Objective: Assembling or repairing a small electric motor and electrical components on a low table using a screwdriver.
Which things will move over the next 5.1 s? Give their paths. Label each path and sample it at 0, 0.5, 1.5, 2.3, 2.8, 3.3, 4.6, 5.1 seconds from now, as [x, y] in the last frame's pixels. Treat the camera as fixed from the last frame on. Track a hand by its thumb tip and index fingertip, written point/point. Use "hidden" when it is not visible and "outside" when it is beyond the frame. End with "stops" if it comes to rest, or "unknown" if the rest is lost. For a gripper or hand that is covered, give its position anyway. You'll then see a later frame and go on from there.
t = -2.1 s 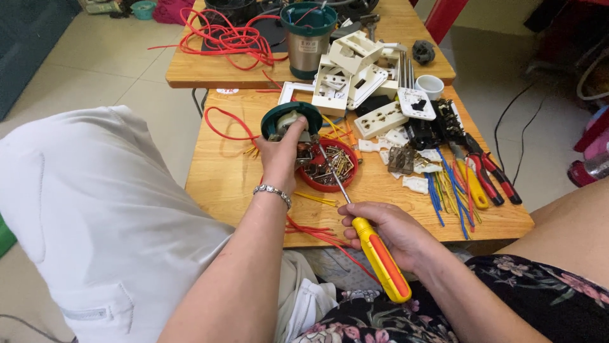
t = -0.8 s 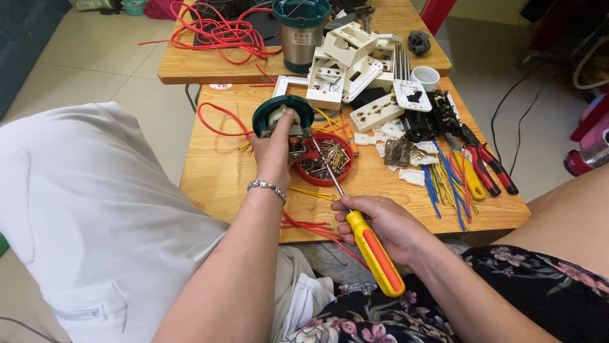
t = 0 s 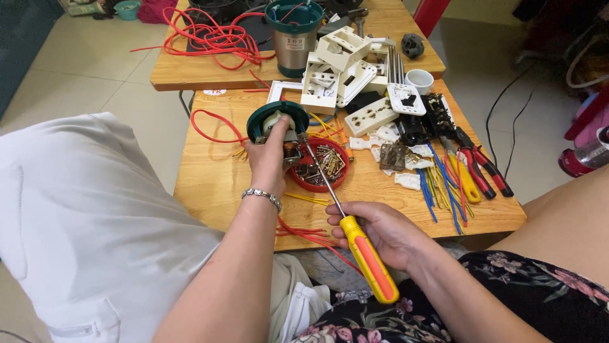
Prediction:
yellow and red screwdriver: [353, 229] [336, 247] [315, 276] [319, 275] [323, 273] [336, 260] [351, 233] [351, 230]
small electric motor: [286, 141] [274, 150] [243, 175] [243, 180] [247, 179] [264, 168] [288, 145] [279, 140]
round dark green plastic cover: [277, 116] [264, 125] [231, 150] [231, 155] [236, 156] [255, 145] [280, 121] [269, 118]
left hand: [290, 113]/[257, 134] [273, 129]/[257, 139] [241, 155]/[222, 164] [241, 160]/[224, 168] [247, 161]/[228, 169] [264, 149]/[248, 156] [295, 123]/[256, 134] [279, 114]/[257, 135]
right hand: [340, 206]/[331, 211] [324, 222]/[321, 225] [306, 247]/[298, 248] [302, 247]/[291, 249] [303, 252]/[301, 247] [320, 230]/[313, 225] [331, 200]/[328, 197] [332, 199]/[332, 199]

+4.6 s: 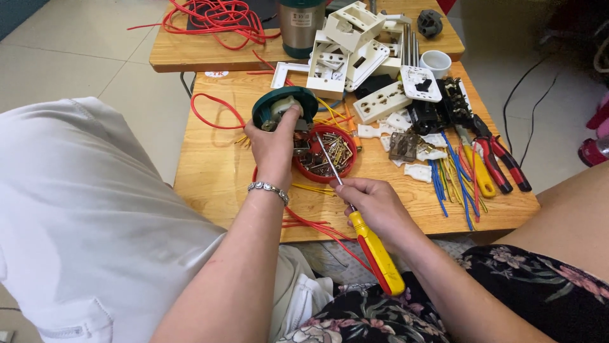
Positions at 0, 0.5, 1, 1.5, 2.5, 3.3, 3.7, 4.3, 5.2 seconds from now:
yellow and red screwdriver: [362, 227] [361, 224] [363, 225] [381, 221] [388, 212] [388, 204] [386, 202] [389, 202] [402, 201]
small electric motor: [293, 129] [282, 123] [277, 117] [301, 121] [347, 159] [352, 157] [360, 153] [362, 152] [317, 125]
round dark green plastic cover: [284, 102] [271, 99] [267, 92] [298, 93] [370, 141] [374, 149] [380, 146] [385, 141] [395, 148]
left hand: [300, 104]/[257, 116] [282, 94]/[258, 117] [245, 87]/[258, 110] [309, 88]/[272, 98] [374, 155]/[349, 120] [375, 164]/[353, 115] [388, 160]/[362, 120] [384, 161]/[364, 123] [337, 112]/[317, 109]
right hand: [340, 190]/[336, 187] [341, 190]/[340, 189] [344, 178]/[337, 186] [355, 174]/[355, 174] [367, 156]/[369, 160] [381, 143]/[373, 150] [395, 137]/[390, 135] [398, 136]/[387, 145] [434, 121]/[410, 136]

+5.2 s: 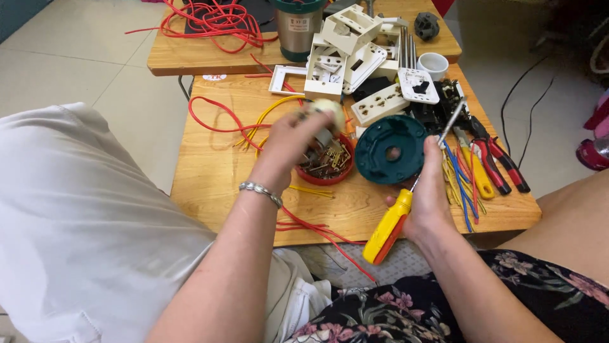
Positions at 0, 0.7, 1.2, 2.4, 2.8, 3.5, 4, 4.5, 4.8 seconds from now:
yellow and red screwdriver: [401, 205] [418, 208] [393, 208] [386, 215] [388, 212] [386, 207] [393, 207] stops
small electric motor: [316, 129] [305, 123] [338, 132] [369, 145] [366, 144] [358, 140] [377, 130] stops
round dark green plastic cover: [392, 151] [391, 169] [363, 188] stops
left hand: [336, 116]/[315, 113] [303, 90]/[301, 107] [318, 100]/[330, 115] [319, 145]/[306, 113] [320, 120]/[317, 110] [314, 100]/[364, 123] [355, 132]/[359, 125] [317, 143]/[313, 130] [303, 121]/[305, 111]
right hand: [432, 125]/[408, 140] [420, 160]/[436, 152] [361, 160]/[358, 171] [371, 151]/[363, 168] [371, 152]/[360, 168] [382, 145]/[364, 162] [410, 129]/[369, 152] [405, 132]/[370, 154] [401, 135]/[370, 157]

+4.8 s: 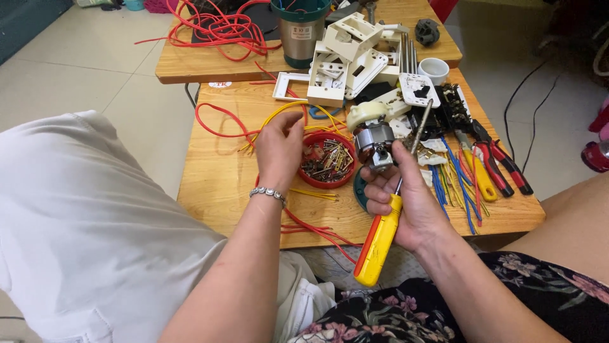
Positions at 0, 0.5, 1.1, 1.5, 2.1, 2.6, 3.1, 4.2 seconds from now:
yellow and red screwdriver: [391, 209] [387, 207] [389, 217] [390, 214] [372, 203] [431, 147] [439, 148] [441, 137]
small electric motor: [372, 136] [363, 143] [309, 130] [304, 131] [342, 137] [320, 130] [310, 130] [308, 128]
left hand: [303, 126]/[305, 116] [351, 112]/[364, 126] [294, 98]/[307, 114] [298, 101]/[298, 114] [338, 104]/[353, 122] [317, 104]/[318, 114] [304, 103]/[304, 119] [306, 114]/[313, 115]
right hand: [398, 138]/[369, 160] [388, 140]/[367, 156] [353, 174]/[364, 155] [369, 160]/[358, 169] [366, 167]/[362, 179] [417, 144]/[436, 133] [428, 144]/[449, 137] [434, 144]/[445, 131]

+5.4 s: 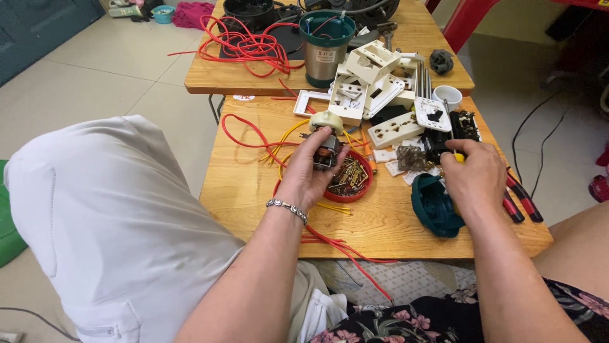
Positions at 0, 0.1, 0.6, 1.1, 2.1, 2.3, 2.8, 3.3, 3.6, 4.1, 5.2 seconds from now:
yellow and red screwdriver: [459, 157] [458, 158] [456, 170] stops
small electric motor: [325, 143] [326, 143] [323, 144] [321, 145] [324, 145] [324, 145] [321, 143] [320, 140] [309, 140] stops
small orange screwdriver: [368, 152] [368, 152] [368, 152] [368, 152] [368, 152] [368, 152] [369, 153] [375, 149] [381, 152] [392, 147] [362, 150]
left hand: [325, 130]/[330, 131] [325, 131]/[330, 131] [324, 126]/[319, 135] [323, 127]/[319, 136] [325, 130]/[311, 137] [323, 129]/[309, 137] [316, 125]/[308, 138] [309, 122]/[309, 139] [297, 118]/[299, 137] [285, 123]/[292, 143] [289, 124]/[296, 140]
right hand: [450, 157]/[450, 147] [449, 156]/[449, 147] [409, 173]/[413, 165] [387, 165]/[384, 159] [381, 169]/[376, 161] [377, 173]/[371, 163] [377, 176]/[372, 174] [390, 158]/[387, 152] [393, 161]/[392, 150] [402, 155]/[404, 150] [370, 160]/[373, 158]

